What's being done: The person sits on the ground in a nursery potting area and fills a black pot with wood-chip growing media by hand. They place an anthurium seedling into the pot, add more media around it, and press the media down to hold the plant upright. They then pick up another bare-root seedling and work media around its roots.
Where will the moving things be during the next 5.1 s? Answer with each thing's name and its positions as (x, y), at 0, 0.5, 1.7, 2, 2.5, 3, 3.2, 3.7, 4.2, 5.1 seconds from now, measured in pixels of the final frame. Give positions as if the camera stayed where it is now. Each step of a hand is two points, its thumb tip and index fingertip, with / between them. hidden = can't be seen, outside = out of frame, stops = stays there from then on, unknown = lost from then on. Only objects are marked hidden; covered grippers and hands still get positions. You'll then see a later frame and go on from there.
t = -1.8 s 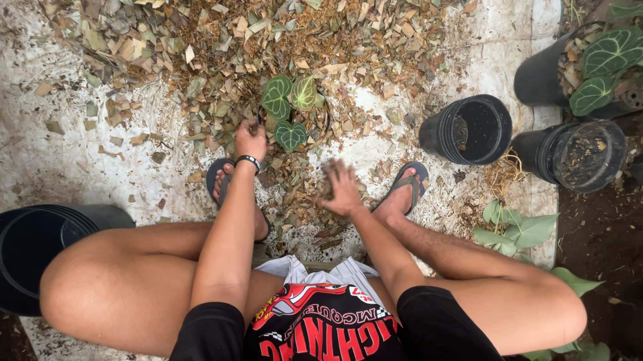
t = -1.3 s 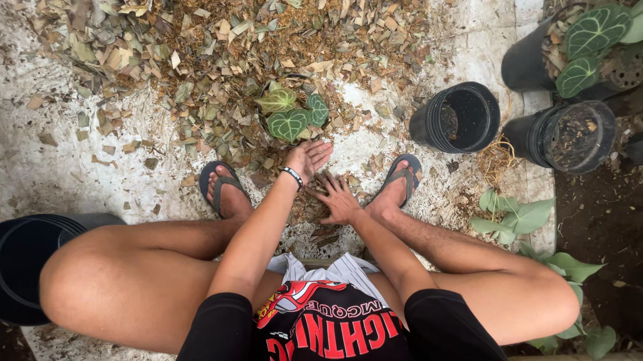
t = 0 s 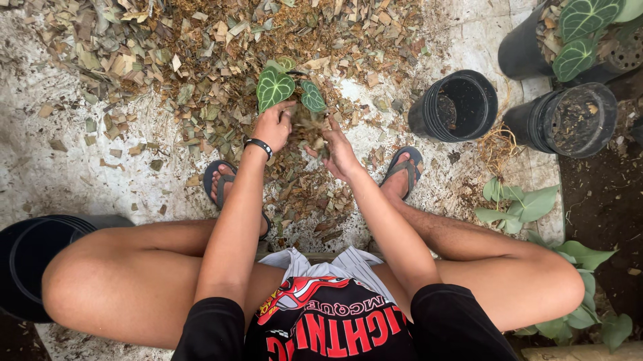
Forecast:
left hand: (287, 112)/(293, 103) (281, 125)/(285, 112) (296, 140)/(287, 125) (297, 139)/(290, 122) (296, 141)/(287, 125) (289, 153)/(282, 139) (288, 152)/(281, 132) (271, 160)/(254, 146) (260, 128)/(258, 126) (284, 153)/(279, 155)
right hand: (324, 132)/(326, 116) (291, 144)/(287, 119) (308, 127)/(313, 111) (308, 128)/(314, 107) (314, 144)/(317, 120) (314, 149)/(316, 128) (316, 145)/(318, 120) (310, 222)/(309, 183) (290, 203)/(281, 187) (344, 136)/(332, 137)

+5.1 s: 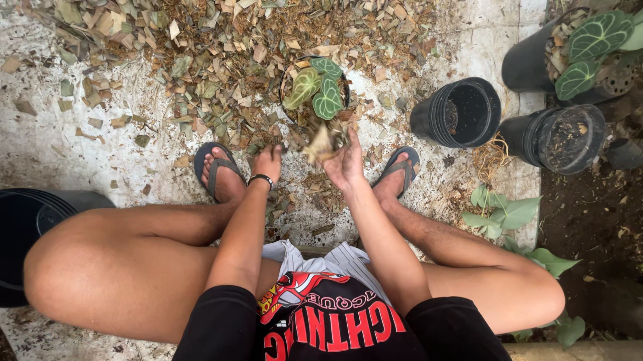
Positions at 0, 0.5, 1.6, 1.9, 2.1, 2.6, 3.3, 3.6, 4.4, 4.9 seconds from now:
left hand: (281, 141)/(275, 141) (305, 154)/(308, 124) (299, 132)/(287, 109) (304, 137)/(294, 110) (318, 145)/(314, 116) (301, 132)/(286, 108) (300, 153)/(299, 125) (301, 146)/(299, 119) (295, 146)/(284, 133) (308, 131)/(290, 78)
right hand: (346, 130)/(332, 129) (318, 158)/(321, 130) (350, 106)/(354, 77) (345, 109)/(337, 91) (341, 107)/(334, 78) (344, 123)/(348, 109) (320, 155)/(321, 131) (321, 149)/(321, 132) (369, 122)/(364, 114) (334, 118)/(327, 70)

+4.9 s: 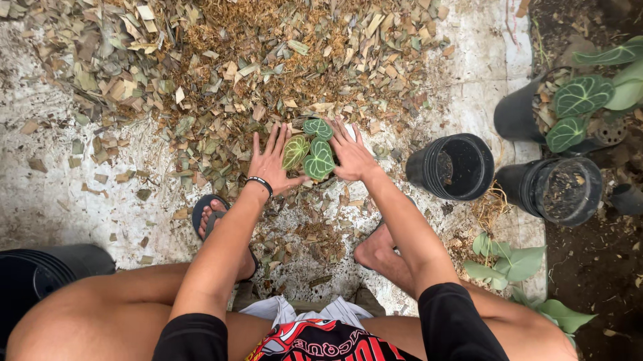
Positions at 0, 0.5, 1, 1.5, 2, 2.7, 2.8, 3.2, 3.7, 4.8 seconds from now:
small black pot with anthurium plant: (307, 150) (307, 150) (307, 150) (307, 150) (307, 150) (307, 150) (307, 150) (307, 150) (305, 150) outside
left hand: (306, 181)/(289, 132) (304, 183)/(293, 130) (304, 160)/(295, 126) (304, 178)/(288, 136) (292, 190)/(287, 162) (332, 210)/(331, 184) (344, 235)/(353, 207) (305, 206)/(296, 197) (288, 150)/(284, 147) outside
right hand: (331, 168)/(324, 124) (324, 173)/(320, 152) (323, 167)/(315, 150) (334, 171)/(331, 142) (336, 171)/(335, 152) (347, 187)/(330, 191) (346, 195)/(318, 197) (350, 164)/(345, 158) (332, 190)/(337, 182) (271, 171)/(275, 164)

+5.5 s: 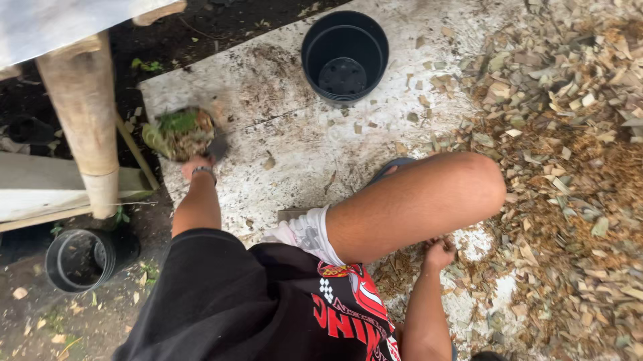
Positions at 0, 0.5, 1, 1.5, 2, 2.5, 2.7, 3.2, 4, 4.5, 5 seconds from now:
small black pot with anthurium plant: (187, 135) (254, 169) stops
small black plastic pot: outside outside outside outside outside outside outside (519, 265) stops
left hand: (213, 148)/(201, 157) (262, 169)/(265, 184) (463, 108)/(464, 108) outside (614, 293)/(621, 290) (608, 290)/(618, 287) (608, 283)/(616, 280) (599, 273)/(612, 271) (587, 266)/(607, 260) (581, 248)/(600, 241) (587, 244)/(606, 239)
right hand: (442, 233)/(447, 231) (477, 270)/(473, 268) outside outside outside outside outside (458, 268)/(471, 263) (420, 233)/(452, 256) (424, 193)/(453, 185) (414, 259)/(428, 241)

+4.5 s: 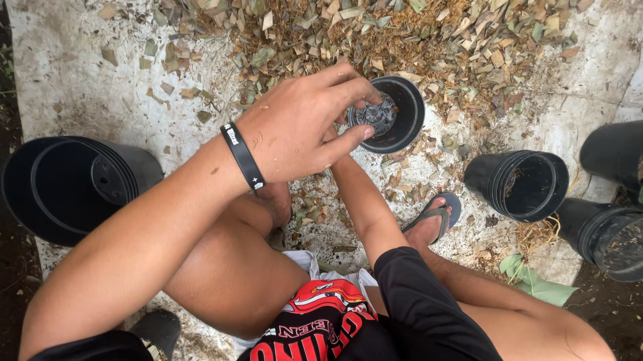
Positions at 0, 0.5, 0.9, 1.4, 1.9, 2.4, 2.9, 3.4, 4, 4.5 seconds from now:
left hand: (366, 133)/(372, 102) (367, 120)/(373, 92) (383, 106)/(391, 78) (390, 120)/(394, 93) (365, 124)/(374, 92) (376, 109)/(385, 74) (363, 97)/(370, 66) (335, 84)/(340, 52) (314, 80)/(319, 46) (320, 80)/(325, 47)
right hand: (288, 135)/(292, 101) (350, 172)/(340, 150) (361, 144)/(368, 126) (408, 112)/(423, 86) (478, 77)/(518, 62) (390, 114)/(410, 88) (447, 102)/(464, 98) (386, 115)/(408, 85) (413, 120)/(435, 110) (401, 129)/(400, 117)

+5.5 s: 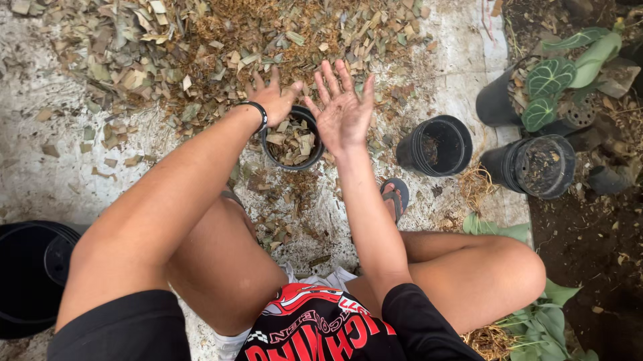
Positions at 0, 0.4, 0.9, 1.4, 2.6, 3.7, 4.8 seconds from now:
bare-root anthurium seedling: (484, 211) (484, 211) (484, 211) (484, 235) (487, 167) outside (303, 19)
left hand: (309, 81)/(291, 66) (318, 56)/(311, 15) (257, 123)/(248, 117) (231, 110)/(229, 96) (282, 105)/(278, 86) (240, 56)/outside (321, 3)/outside
right hand: (371, 80)/(337, 62) (308, 94)/(287, 85) (477, 107)/(476, 122) (469, 235)/(481, 225) (464, 193)/(484, 178) outside (361, 74)/(378, 3)

